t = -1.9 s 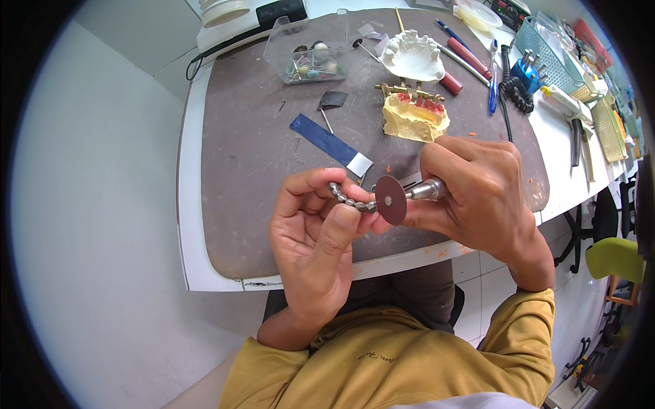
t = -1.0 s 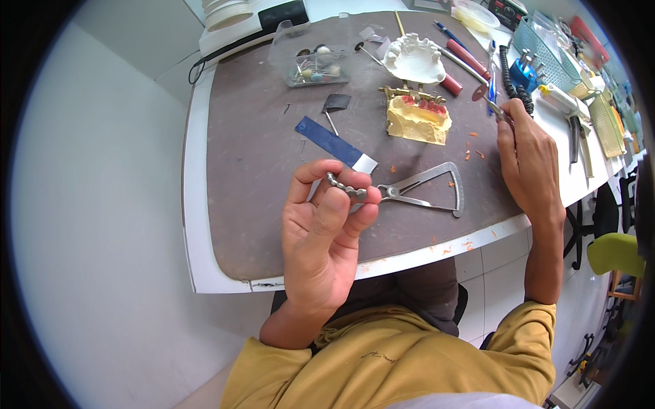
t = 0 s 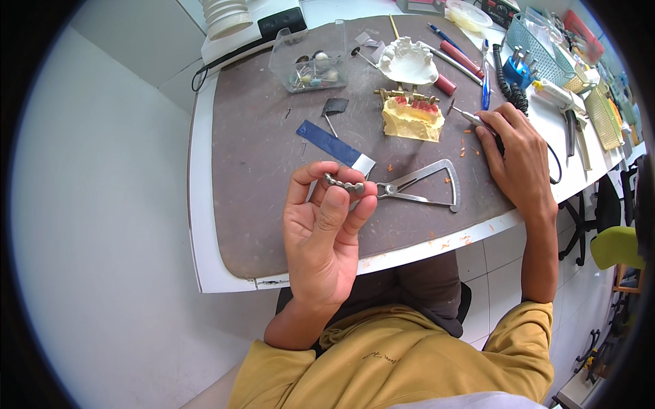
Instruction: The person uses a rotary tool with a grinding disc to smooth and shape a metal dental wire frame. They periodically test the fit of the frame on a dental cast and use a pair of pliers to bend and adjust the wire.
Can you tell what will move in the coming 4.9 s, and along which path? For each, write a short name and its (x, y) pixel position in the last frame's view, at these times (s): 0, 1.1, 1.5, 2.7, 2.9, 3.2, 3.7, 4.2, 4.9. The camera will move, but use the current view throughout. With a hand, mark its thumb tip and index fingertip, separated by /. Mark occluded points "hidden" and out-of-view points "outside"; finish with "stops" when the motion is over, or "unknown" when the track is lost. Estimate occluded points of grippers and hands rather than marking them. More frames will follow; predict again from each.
metal dental frame: (343, 185) (343, 184) (349, 180) (353, 187) (351, 188) (351, 188) (349, 181) (332, 174) (340, 184)
rotary tool with grinding disc: (488, 129) (504, 140) stops
plier-like steel caliper: (418, 187) (436, 187) (419, 214) (416, 199) (415, 202) (413, 203) (410, 202) (401, 202) (401, 200)
left hand: (334, 195)/(327, 164) (335, 195)/(327, 166) (344, 190)/(333, 167) (341, 195)/(334, 165) (340, 196)/(335, 166) (341, 197)/(333, 169) (335, 193)/(328, 166) (315, 186)/(313, 162) (327, 195)/(315, 158)
right hand: (484, 129)/(487, 119) (434, 197)/(448, 175) (417, 194)/(427, 231) (416, 183)/(433, 217) (416, 185)/(431, 218) (414, 183)/(431, 222) (408, 172)/(414, 226) (398, 174)/(395, 223) (402, 181)/(410, 218)

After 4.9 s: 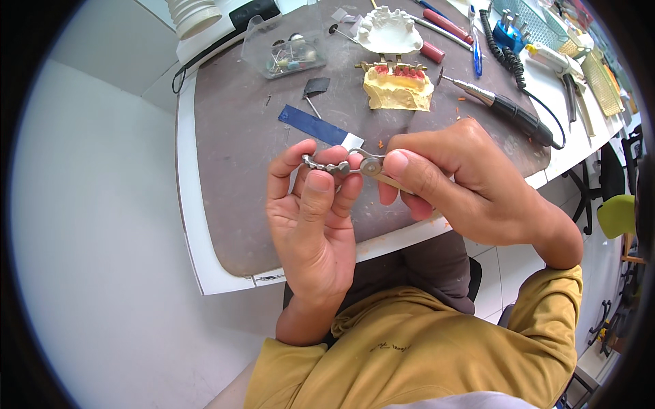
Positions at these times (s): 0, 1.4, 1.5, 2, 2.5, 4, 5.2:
metal dental frame: (325, 167) (313, 164) (311, 168) (325, 166) (331, 169) (329, 173) (322, 167)
left hand: (311, 180)/(297, 142) (289, 178)/(291, 150) (288, 181)/(287, 154) (309, 183)/(292, 164) (325, 180)/(304, 175) (319, 189)/(304, 144) (306, 178)/(302, 142)
right hand: (392, 156)/(407, 196) (382, 149)/(400, 205) (378, 151)/(400, 206) (405, 170)/(424, 184) (401, 181)/(417, 168) (397, 194)/(390, 134) (402, 191)/(387, 124)

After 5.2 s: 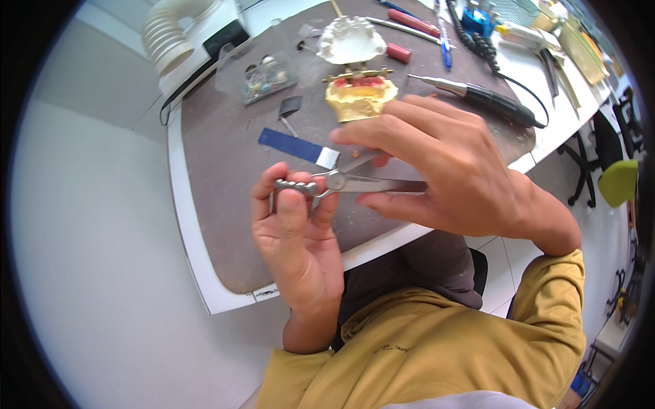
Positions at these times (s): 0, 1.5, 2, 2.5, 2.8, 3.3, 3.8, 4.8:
metal dental frame: (296, 186) (304, 185) (313, 187) (313, 190) (314, 186) (307, 185) (313, 187) (316, 186)
plier-like steel caliper: (368, 178) (395, 212) (405, 214) (405, 216) (407, 213) (401, 211) (400, 224) (406, 224)
left hand: (280, 199)/(276, 164) (293, 198)/(285, 168) (300, 200)/(291, 161) (299, 200)/(292, 152) (300, 197)/(294, 150) (299, 195)/(288, 150) (311, 200)/(291, 148) (313, 199)/(294, 147)
right hand: (378, 198)/(348, 137) (369, 177)/(377, 221) (380, 181)/(370, 228) (380, 184)/(384, 236) (378, 147)/(376, 224) (371, 138)/(364, 221) (391, 211)/(364, 235) (389, 209)/(363, 234)

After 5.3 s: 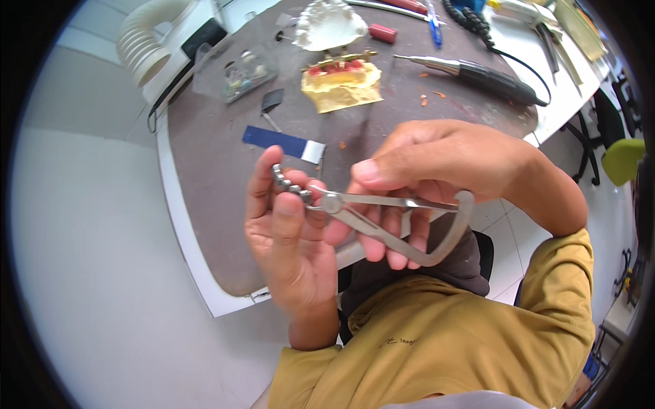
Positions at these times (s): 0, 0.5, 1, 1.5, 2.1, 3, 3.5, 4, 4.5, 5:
metal dental frame: (290, 186) (284, 189) (295, 184) (285, 185) (280, 185) (323, 190) stops
rotary tool with grinding disc: (468, 72) (468, 72) (468, 72) (468, 72) (468, 72) (414, 155) stops
plier-like steel caliper: (391, 219) (384, 220) (397, 211) (354, 177) (376, 162) (375, 153) stops
left hand: (282, 200)/(268, 153) (281, 200)/(261, 157) (295, 199)/(268, 153) (293, 197)/(260, 172) (282, 198)/(252, 165) (326, 205)/(288, 151) (330, 210)/(282, 158) (335, 211)/(286, 158) stops
right hand: (352, 176)/(365, 235) (363, 189)/(369, 226) (370, 189)/(354, 222) (374, 183)/(354, 165) (409, 163)/(407, 132) (369, 220)/(424, 150) (372, 209)/(419, 149) stops

